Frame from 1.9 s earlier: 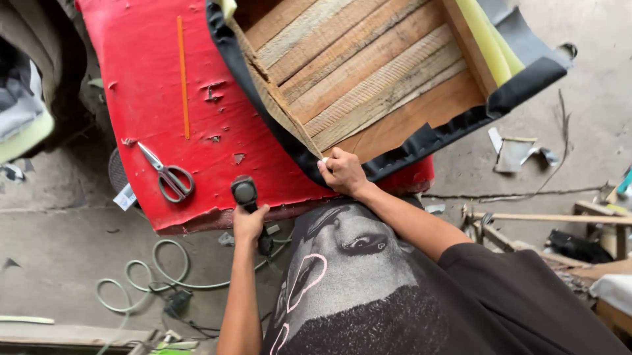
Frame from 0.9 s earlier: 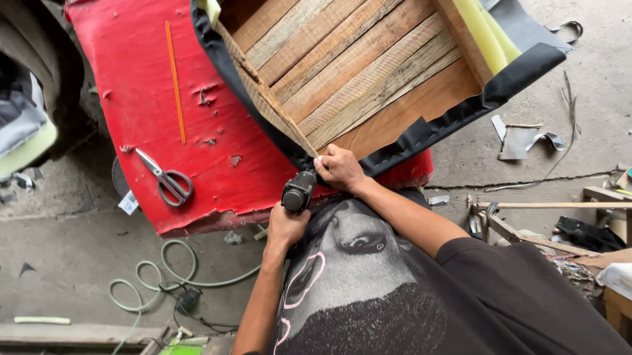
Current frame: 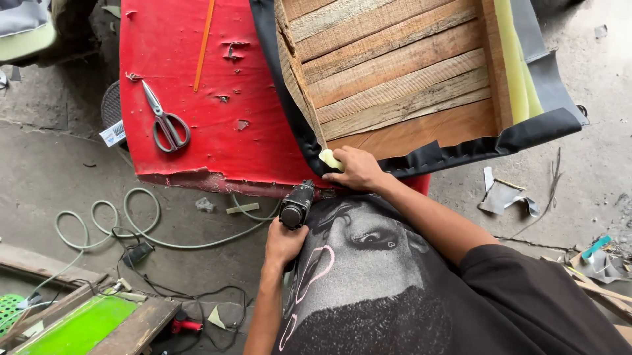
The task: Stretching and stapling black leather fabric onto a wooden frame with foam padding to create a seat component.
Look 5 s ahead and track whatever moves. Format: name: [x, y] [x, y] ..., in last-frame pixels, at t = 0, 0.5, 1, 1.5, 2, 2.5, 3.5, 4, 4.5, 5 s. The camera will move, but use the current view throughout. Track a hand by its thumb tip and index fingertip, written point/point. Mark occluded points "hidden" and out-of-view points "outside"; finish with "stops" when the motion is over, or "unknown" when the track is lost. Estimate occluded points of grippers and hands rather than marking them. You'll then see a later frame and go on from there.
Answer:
black pneumatic staple gun: [296, 206] [304, 189] [317, 195] [320, 208] [328, 198] [337, 200] [241, 187] [238, 160] stops
large scissors: [164, 119] [164, 119] [164, 119] [164, 119] [164, 119] [164, 119] [164, 119] [164, 119] [167, 120] [215, 116]
wooden seat with black leather cover: [400, 64] [398, 68] [400, 70] [400, 71] [400, 76] [402, 75] [391, 60] [387, 65] [394, 55] [393, 60]
left hand: [301, 228]/[298, 230] [307, 213]/[305, 212] [316, 216]/[314, 213] [321, 231]/[317, 227] [329, 221]/[326, 218] [336, 225]/[332, 222] [250, 208]/[236, 191] [214, 142]/[208, 134] [184, 132]/[168, 135] [218, 138]/[204, 125]
right hand: [323, 179]/[340, 164] [329, 168]/[339, 164] [329, 166]/[338, 162] [342, 175]/[348, 167] [342, 169]/[347, 164] [340, 166]/[348, 163] [332, 167]/[345, 137] [322, 173]/[333, 161] [320, 165]/[326, 154] [312, 154]/[316, 144]

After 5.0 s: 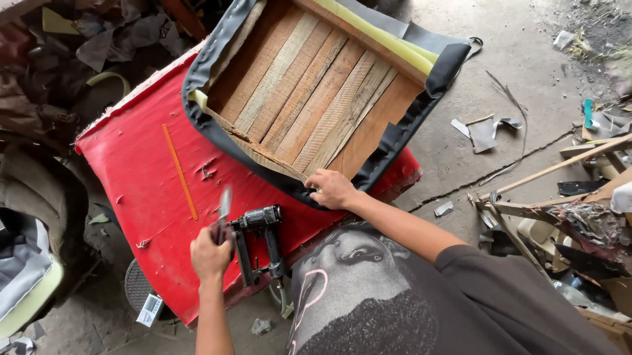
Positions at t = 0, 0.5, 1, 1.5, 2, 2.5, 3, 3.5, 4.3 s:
large scissors: [221, 221] [291, 187] [298, 187] [305, 192] [316, 197] [325, 206] [336, 212] [339, 213] [349, 219]
wooden seat with black leather cover: [316, 94] [319, 91] [318, 92] [322, 92] [324, 89] [320, 97] [319, 96] [323, 95] [336, 92]
left hand: [233, 236]/[217, 235] [269, 196]/[281, 177] [282, 183]/[291, 181] [292, 185]/[296, 182] [300, 193]/[300, 189] [315, 207]/[312, 201] [334, 218]/[325, 207] [327, 233]/[323, 219] [347, 233]/[337, 216]
right hand: [311, 196]/[308, 187] [337, 192]/[333, 193] [333, 193]/[330, 192] [333, 195]/[329, 193] [343, 201]/[329, 179] [349, 187]/[343, 192] [350, 191]/[343, 196] [372, 187]/[358, 185] [352, 199]/[347, 203]

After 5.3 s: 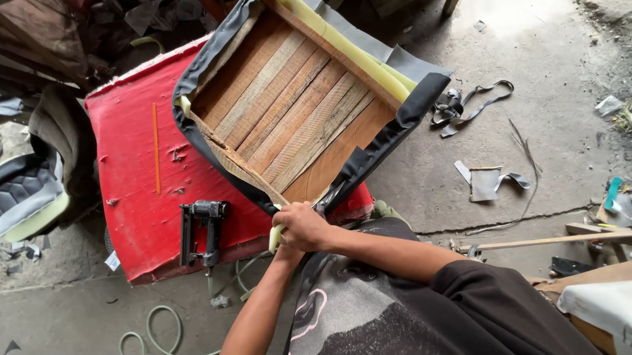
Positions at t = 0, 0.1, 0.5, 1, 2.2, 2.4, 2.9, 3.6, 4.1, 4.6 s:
large scissors: [322, 202] [326, 201] [345, 191] [354, 181] [363, 155] [369, 156] [378, 154] [393, 127] [476, 56] [300, 170]
triangular yellow foam scrap: [275, 237] [273, 241] [270, 253] [277, 259] [270, 201] stops
narrow black leather strip: hidden hidden [327, 196] [339, 191] [309, 166] [309, 166] [309, 166] [309, 166] [309, 166] [311, 159]
black leather offcut with grey backing: hidden hidden hidden hidden [420, 99] [420, 99] [421, 101] [422, 95] [439, 89] outside
left hand: [287, 235]/[286, 226] [287, 237]/[288, 226] [337, 209]/[333, 195] [342, 196]/[340, 187] [355, 176]/[347, 166] [357, 181]/[349, 170] [361, 181]/[358, 172] [380, 164]/[376, 155] [376, 153]/[374, 145] [309, 181]/[301, 186]
right hand: [283, 232]/[276, 229] [279, 235]/[271, 232] [280, 244]/[272, 242] [283, 245]/[274, 243] [375, 149]/[375, 151] [376, 151]/[375, 152] [376, 151]/[372, 150] [392, 156]/[389, 154] [403, 140]/[398, 138] outside

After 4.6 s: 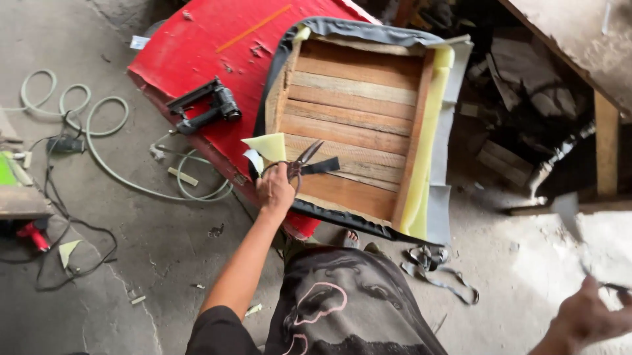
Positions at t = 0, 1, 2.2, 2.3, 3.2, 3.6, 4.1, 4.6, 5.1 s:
large scissors: [296, 166] [153, 199] [197, 110] [206, 109] [193, 60] [171, 42] hidden hidden hidden
wooden seat with black leather cover: [354, 128] [354, 128] [376, 143] [377, 141] [378, 145] [335, 134] [321, 115] [382, 119] [397, 128]
narrow black leather strip: [316, 168] [188, 210] hidden hidden hidden hidden hidden hidden hidden
left hand: [295, 176]/[287, 172] [178, 208]/[168, 210] [231, 136]/[233, 132] [238, 143]/[244, 139] [208, 91]/[200, 82] [238, 109]/[269, 91] [246, 57]/[296, 37] outside outside
right hand: [593, 271]/[621, 287] [293, 158]/[306, 153] [280, 178]/[302, 162] [277, 164]/[297, 155] [280, 171]/[291, 182] [265, 150]/[267, 172] [277, 108]/[328, 105] [409, 138]/[488, 159] [518, 232]/[521, 233]

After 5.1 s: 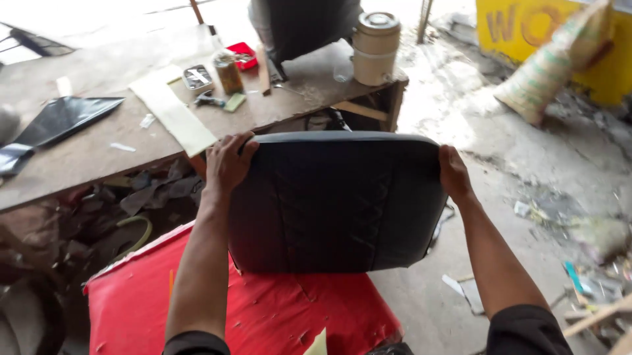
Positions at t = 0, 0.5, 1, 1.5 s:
wooden seat with black leather cover: [334, 202] [319, 201] [321, 197] [311, 201]
left hand: [256, 141]/[252, 132] [228, 159]/[225, 150] [237, 158]/[229, 150] [239, 178]/[225, 165]
right hand: [445, 141]/[439, 143] [402, 128]/[401, 119] [344, 140]/[343, 124] [253, 194]/[251, 150]

